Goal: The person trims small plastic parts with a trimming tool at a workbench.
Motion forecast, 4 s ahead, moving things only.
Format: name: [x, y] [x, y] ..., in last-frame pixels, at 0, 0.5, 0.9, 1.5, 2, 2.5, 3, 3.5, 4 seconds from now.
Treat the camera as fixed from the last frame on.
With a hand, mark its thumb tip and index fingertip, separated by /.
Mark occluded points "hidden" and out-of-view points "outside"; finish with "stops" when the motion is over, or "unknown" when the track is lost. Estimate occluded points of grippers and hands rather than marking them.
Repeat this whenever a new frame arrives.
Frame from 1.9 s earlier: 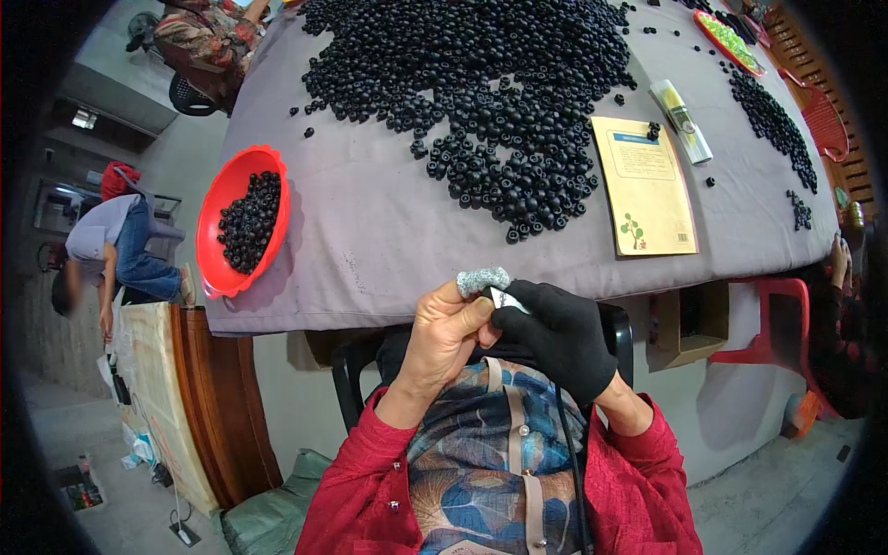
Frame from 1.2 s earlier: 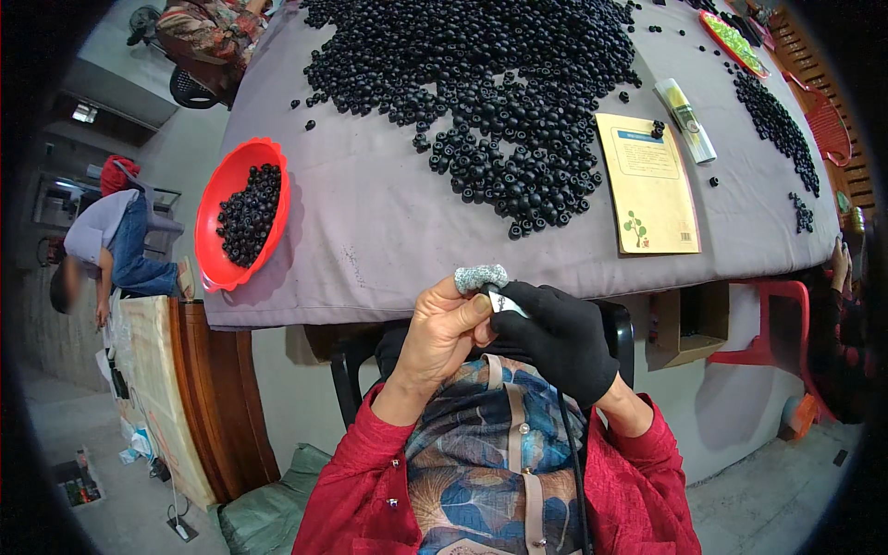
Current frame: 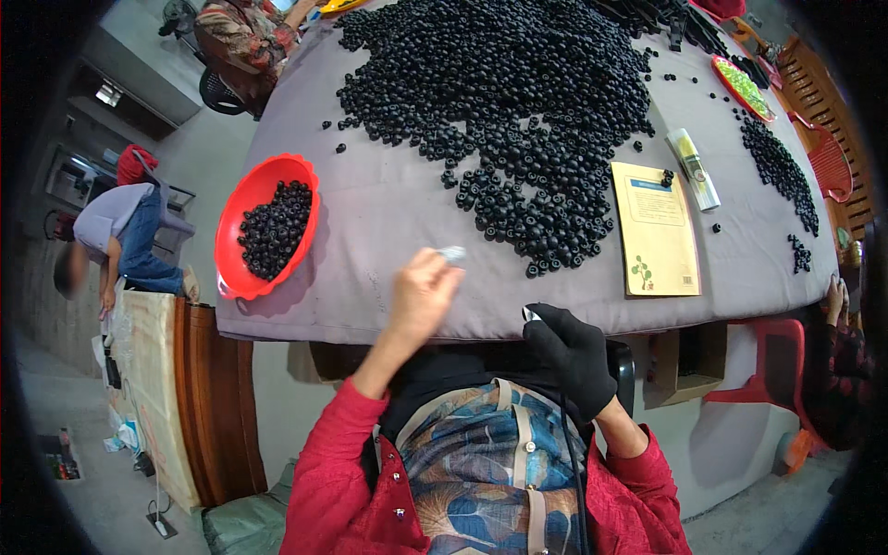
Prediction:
small silver trimming blade: [530, 316] [549, 311] [553, 292] [538, 292] [540, 307] [506, 343] stops
black plastic bead: [533, 271] [535, 266] [540, 313] [531, 315] [500, 312] [488, 323] [490, 325] [495, 324] [495, 331]
left hand: [458, 272]/[458, 259] [536, 272]/[525, 263] [532, 314]/[540, 312] [536, 326]/[539, 307] [503, 319]/[506, 300] [488, 330]/[493, 311] [489, 331]/[498, 312] [492, 330]/[500, 311] [496, 339]/[503, 322]
right hand: [532, 332]/[530, 310] [548, 338]/[548, 307] [543, 311]/[544, 290] [536, 315]/[517, 308] [541, 321]/[532, 303] [505, 362]/[501, 327] [503, 362]/[500, 328] stops

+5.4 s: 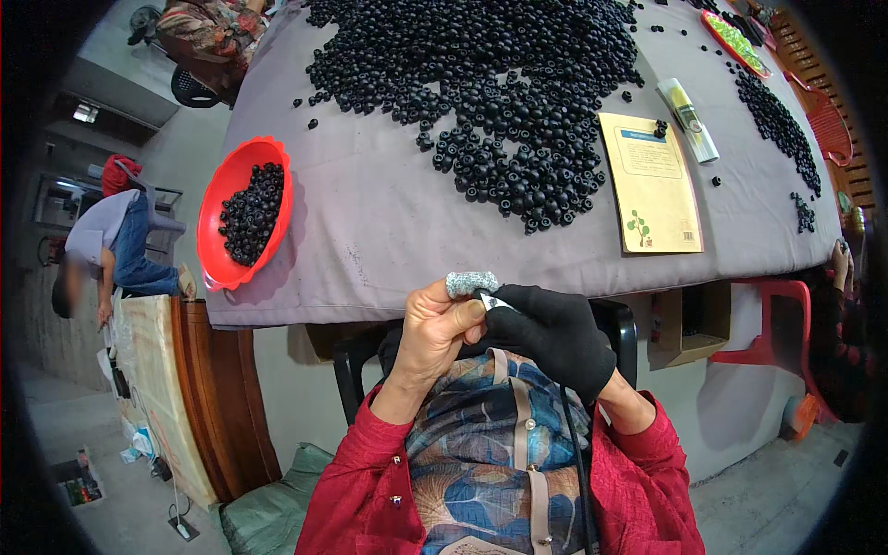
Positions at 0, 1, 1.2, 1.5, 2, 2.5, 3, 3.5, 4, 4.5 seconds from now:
small silver trimming blade: [493, 301] [491, 298] [492, 297] [493, 306] [492, 304] [490, 295] [524, 271] [504, 281] stops
black plastic bead: hidden hidden hidden hidden hidden hidden hidden hidden [445, 159] [437, 199]
left hand: [483, 301]/[490, 283] [483, 300]/[490, 281] [487, 304]/[493, 284] [476, 299]/[484, 279] [478, 303]/[484, 282] [478, 299]/[486, 279] [253, 234]/[249, 221] [413, 193]/[410, 180] [451, 170]/[437, 158] [439, 210]/[442, 201]
right hand: [500, 322]/[488, 304] [498, 316]/[487, 302] [500, 314]/[489, 300] [501, 321]/[488, 300] [498, 322]/[486, 301] [495, 317]/[486, 298] [526, 284]/[519, 272] [508, 292]/[503, 280] [515, 289]/[510, 278] [512, 297]/[505, 279]

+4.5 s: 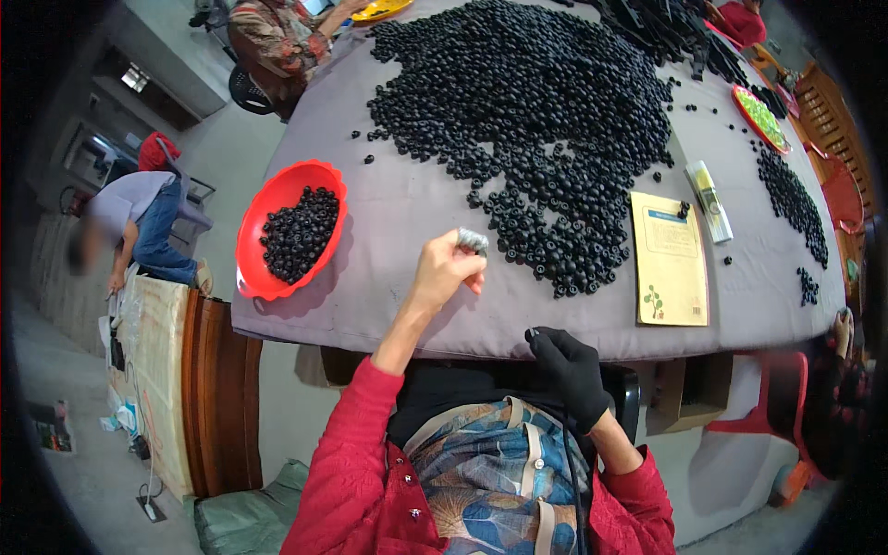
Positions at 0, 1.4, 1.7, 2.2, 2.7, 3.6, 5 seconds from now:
small silver trimming blade: [534, 333] [519, 357] stops
black plastic bead: [480, 253] [504, 337] stops
left hand: [481, 263]/[484, 255] [496, 340]/[510, 329] [501, 345]/[514, 330] [500, 346]/[515, 333] [502, 349]/[515, 337] [504, 353]/[516, 339] [499, 346]/[515, 335]
right hand: [536, 351]/[531, 334] [523, 373]/[520, 344] stops

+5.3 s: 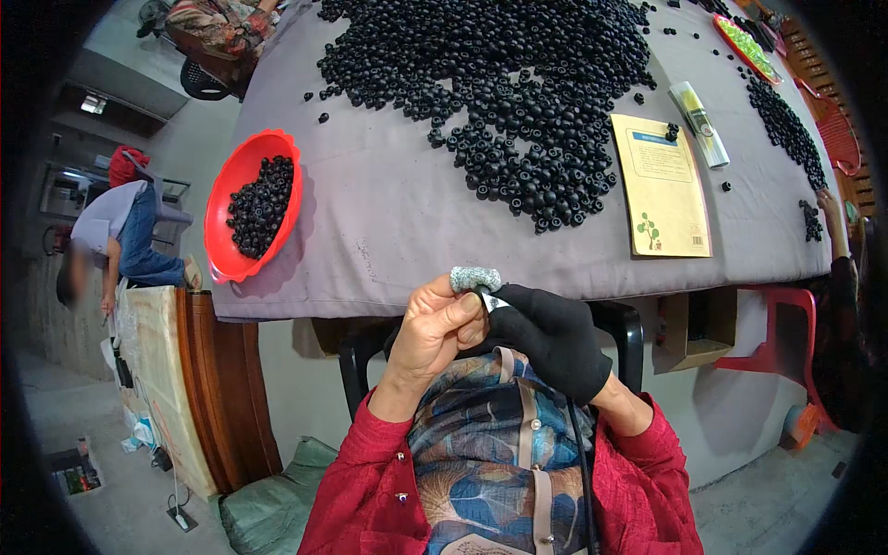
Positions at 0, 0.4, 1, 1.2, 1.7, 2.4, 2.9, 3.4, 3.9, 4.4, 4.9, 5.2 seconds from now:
small silver trimming blade: [493, 301] [494, 298] [494, 300] [495, 298] [494, 296] [534, 281] [534, 282] [533, 283] [542, 278] [541, 276] [545, 266] [538, 267]
black plastic bead: [481, 291] [481, 290] [482, 288] [483, 288] [484, 288] [502, 298] [422, 261] hidden hidden hidden hidden hidden
black plastic bead: hidden hidden hidden hidden hidden hidden hidden hidden hidden [486, 187] [495, 241] [514, 281]
left hand: [472, 294]/[492, 278] [472, 294]/[492, 278] [473, 293]/[493, 277] [473, 293]/[493, 277] [473, 293]/[491, 279] [503, 300]/[515, 302] [416, 263]/[427, 252] [251, 213]/[252, 206] [403, 217]/[405, 206] [487, 195]/[481, 179] [493, 247]/[500, 235] [517, 292]/[526, 279]
right hand: [502, 322]/[496, 293] [503, 316]/[495, 292] [502, 320]/[496, 292] [503, 317]/[497, 292] [502, 314]/[495, 291] [503, 311]/[501, 272] [515, 291]/[511, 273] [514, 294]/[510, 277] [524, 286]/[523, 270] [526, 285]/[523, 267] [526, 274]/[523, 258] [524, 275]/[508, 279]

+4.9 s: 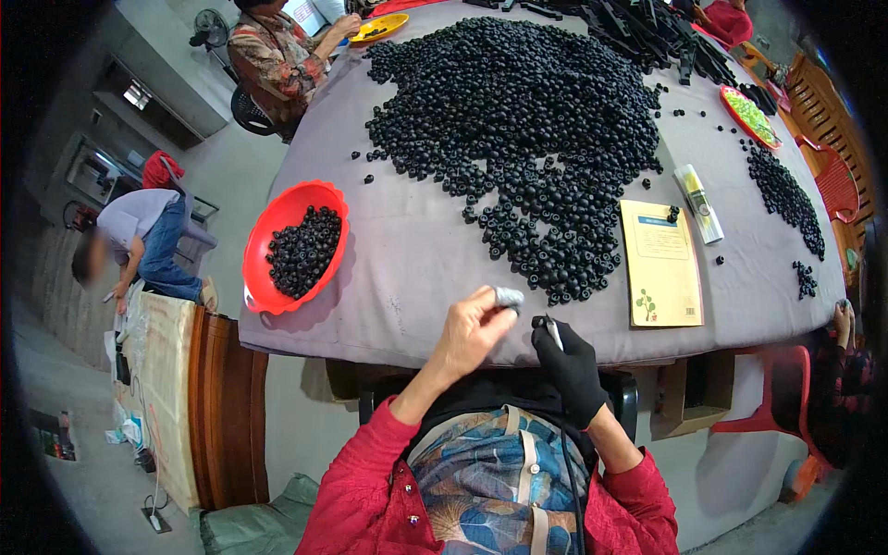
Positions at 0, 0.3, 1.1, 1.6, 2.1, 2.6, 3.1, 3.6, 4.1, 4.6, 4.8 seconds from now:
small silver trimming blade: [554, 333] [548, 333] [530, 354] [517, 367] stops
black plastic bead: [513, 309] [527, 343] [492, 334] [502, 347] stops
left hand: [512, 314]/[518, 304] [529, 352]/[538, 342] [490, 340]/[498, 322] [501, 352]/[510, 332] [500, 355]/[511, 336] [500, 355]/[510, 340] [502, 361]/[512, 345] [504, 363]/[511, 342] stops
right hand: [537, 339]/[535, 325] [536, 339]/[522, 342] [531, 368]/[527, 340] [515, 387]/[516, 351] [517, 383]/[516, 352] [516, 382]/[516, 354] [518, 386]/[514, 358] [517, 382]/[513, 357] [521, 380]/[517, 352] [519, 382]/[516, 354] [513, 380]/[510, 354]

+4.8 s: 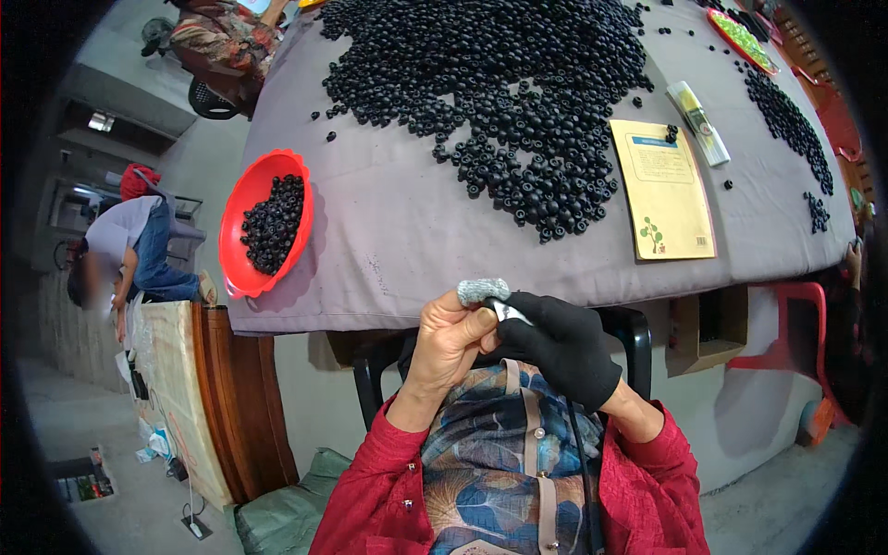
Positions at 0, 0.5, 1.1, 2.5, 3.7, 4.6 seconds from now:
small silver trimming blade: [508, 312] [511, 304] [519, 302] [544, 286] [544, 279] [514, 319]
black plastic bead: hidden hidden [478, 191] [521, 307] [501, 291] [497, 301]
left hand: [492, 310]/[500, 286] [250, 241]/[248, 234] [482, 201]/[470, 195] [525, 312]/[525, 307] [494, 298]/[504, 285] [493, 309]/[505, 287]
right hand: [508, 335]/[502, 304] [515, 320]/[510, 298] [520, 318]/[518, 298] [521, 321]/[527, 279] [537, 301]/[538, 270] [515, 337]/[512, 301]

